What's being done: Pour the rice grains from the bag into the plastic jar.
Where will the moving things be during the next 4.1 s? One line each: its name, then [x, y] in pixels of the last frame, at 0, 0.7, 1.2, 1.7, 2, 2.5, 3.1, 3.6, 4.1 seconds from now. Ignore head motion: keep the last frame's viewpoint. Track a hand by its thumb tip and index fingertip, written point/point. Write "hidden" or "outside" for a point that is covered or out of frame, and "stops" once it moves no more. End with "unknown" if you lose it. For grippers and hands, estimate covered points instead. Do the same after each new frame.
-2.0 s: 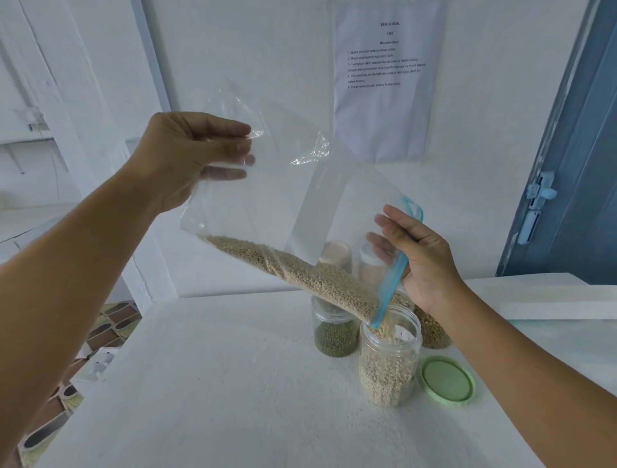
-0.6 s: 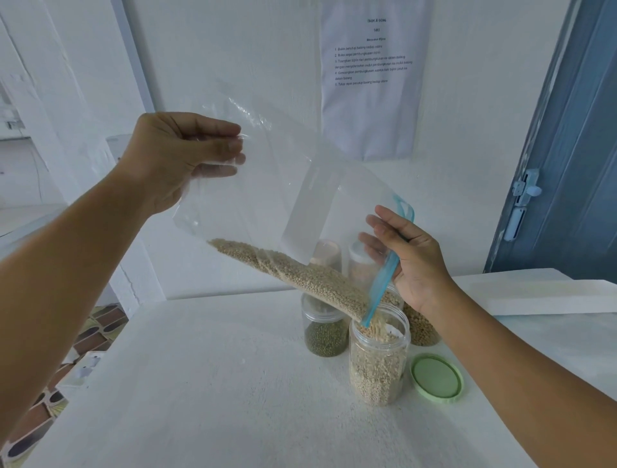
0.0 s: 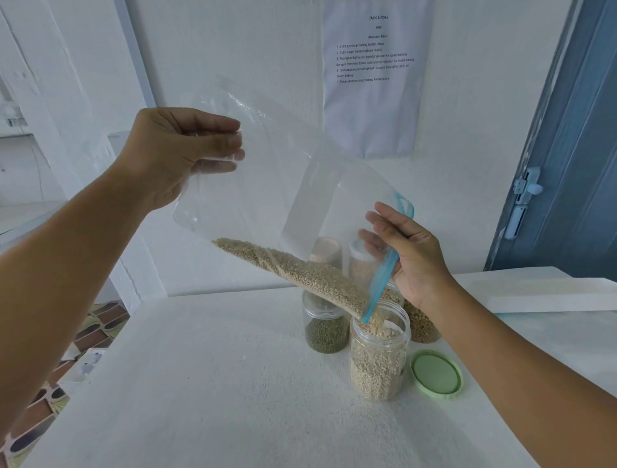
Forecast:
left hand: [236, 143]/[236, 128] [237, 141]/[236, 126] [241, 140]/[241, 125] [241, 137]/[240, 124] [241, 137]/[240, 124] [244, 137]/[243, 123] [249, 134]/[248, 120] [256, 135]/[254, 121] [255, 135]/[255, 121]

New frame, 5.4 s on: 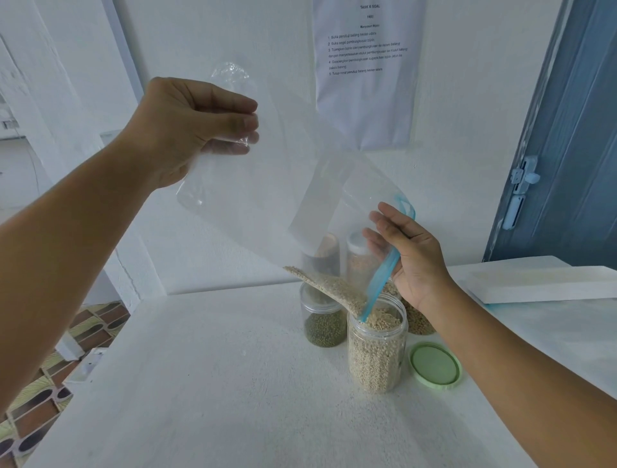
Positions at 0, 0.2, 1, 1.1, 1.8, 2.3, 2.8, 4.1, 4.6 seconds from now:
clear zip bag with blue seal: [293, 192] [292, 191] [303, 200] [303, 201] [312, 207] [315, 214] [316, 216] [340, 211] [344, 204]
left hand: [253, 124]/[251, 109] [255, 125]/[253, 110] [235, 181]/[264, 132] [239, 181]/[258, 137] [244, 212]/[246, 133] [226, 236]/[237, 180] [317, 275]/[321, 280] [306, 261]/[323, 247] [341, 283]/[355, 267]
right hand: [378, 224]/[379, 208] [379, 224]/[379, 207] [386, 229]/[387, 213] [386, 230]/[386, 214] [388, 236]/[390, 220] [387, 237]/[388, 222] [387, 239]/[389, 223] [391, 262]/[392, 249] [393, 268]/[394, 255]

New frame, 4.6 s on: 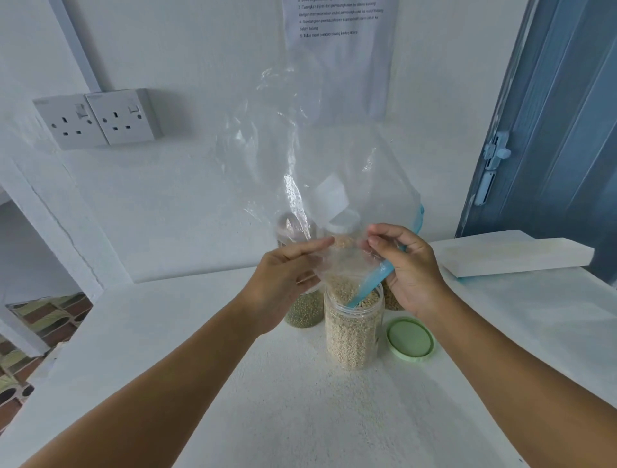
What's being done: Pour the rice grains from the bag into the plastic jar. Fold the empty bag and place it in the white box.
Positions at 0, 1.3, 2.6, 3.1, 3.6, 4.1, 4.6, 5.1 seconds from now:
clear zip bag with blue seal: [318, 178] [325, 182] [335, 194] [264, 195] [200, 284] [195, 283] [172, 243] [210, 281]
left hand: [317, 262]/[331, 245] [323, 246]/[339, 239] [336, 267]/[342, 256] [274, 280]/[288, 261] [167, 289]/[183, 276] [184, 278]/[190, 267] [92, 200]/[106, 191] [130, 209]/[133, 182]
right hand: [369, 244]/[371, 231] [358, 257]/[372, 232] [363, 257]/[376, 231] [336, 209]/[326, 182] [254, 265]/[219, 259] [265, 263]/[241, 267] [236, 226]/[241, 205] [279, 200]/[268, 182]

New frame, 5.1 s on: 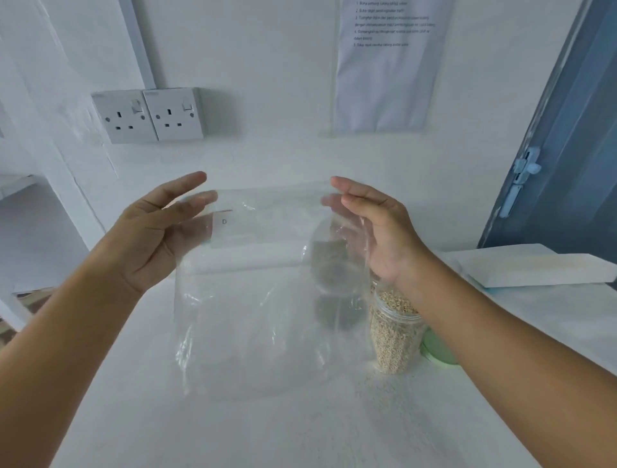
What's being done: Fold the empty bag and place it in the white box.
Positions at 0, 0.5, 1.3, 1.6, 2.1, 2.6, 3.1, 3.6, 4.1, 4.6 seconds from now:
clear zip bag with blue seal: [273, 280] [510, 277] outside outside outside outside outside outside outside outside
long white box: [540, 270] [540, 270] [540, 270] [540, 270] [540, 270] [548, 268] [562, 260] [573, 272] [558, 269] [558, 269]
left hand: [199, 206]/[204, 180] [379, 185]/[379, 164] [531, 228]/[528, 216] [557, 260]/[546, 245] [567, 337]/[562, 329] [516, 274]/[519, 265] [536, 268]/[542, 259] [613, 293]/[567, 264] outside/[607, 337] outside/[609, 336]
right hand: [341, 204]/[333, 186] [502, 196]/[488, 179] outside/[615, 234] outside outside outside outside/[601, 296] outside/[616, 293] outside/[609, 325] outside/[610, 322]

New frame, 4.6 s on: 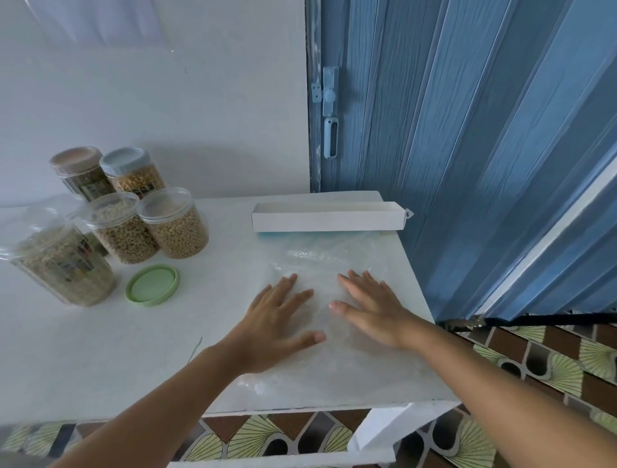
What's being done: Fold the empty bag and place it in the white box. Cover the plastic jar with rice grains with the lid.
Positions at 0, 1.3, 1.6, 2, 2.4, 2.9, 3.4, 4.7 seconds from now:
clear zip bag with blue seal: [328, 314] [320, 293] stops
clear plastic rice jar: [60, 262] [53, 263] [51, 263] [61, 264] [95, 268] [103, 267] stops
green jar lid: [152, 285] [134, 284] [137, 279] [72, 229] [51, 228] [51, 227] [53, 230] [82, 232]
left hand: [322, 333]/[313, 287] [45, 253]/[24, 213] [38, 256]/[32, 214] [35, 262]/[53, 216] [74, 274]/[79, 222] [74, 281]/[88, 227] stops
right hand: [332, 302]/[338, 273] [105, 298]/[169, 257] [123, 307]/[166, 260] [50, 252]/[98, 207] [35, 255]/[58, 199] [44, 257]/[43, 206] [23, 256]/[60, 206] [74, 212]/[113, 228]

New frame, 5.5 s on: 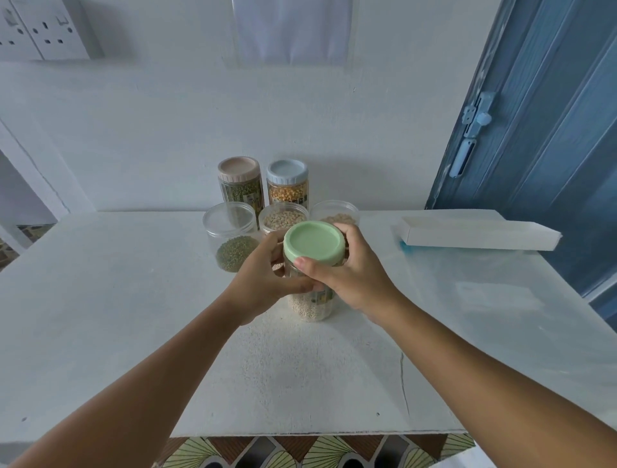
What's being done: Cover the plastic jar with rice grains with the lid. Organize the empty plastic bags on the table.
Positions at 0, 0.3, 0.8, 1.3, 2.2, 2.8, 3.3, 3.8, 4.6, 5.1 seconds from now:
clear zip bag with blue seal: [506, 314] [506, 314] [506, 314] [506, 314] [506, 314] [506, 314] [507, 326] [489, 305] [485, 319] [493, 326]
clear plastic rice jar: [313, 280] [376, 271] [398, 242] [377, 215] [346, 193] stops
green jar lid: [314, 242] [382, 236] [406, 208] [380, 184] [349, 165] stops
long white box: [478, 234] [478, 234] [478, 234] [478, 234] [478, 234] [478, 232] [505, 275] [477, 260] [484, 276] [490, 277]
clear-lidded jar of tan beans: [335, 220] [335, 220] [349, 233] [349, 245] [350, 233] stops
clear zip bag with blue seal: hidden hidden hidden hidden hidden hidden [493, 326] [474, 308] [475, 317] [480, 324]
left hand: [317, 290]/[301, 239] [382, 280]/[368, 231] [357, 240]/[350, 204] [340, 251]/[352, 217] [350, 238]/[365, 208] [448, 199]/[438, 195] [451, 257]/[437, 236] [426, 237]/[419, 214] [440, 256]/[430, 240] [440, 256]/[428, 243]
right hand: [297, 261]/[323, 226] [368, 247]/[394, 209] [392, 231]/[398, 199] [381, 218]/[378, 181] [372, 192]/[384, 150] [480, 235]/[469, 241] [498, 285]/[497, 294] [470, 267]/[467, 274] [478, 289]/[473, 295] [487, 291]/[487, 295]

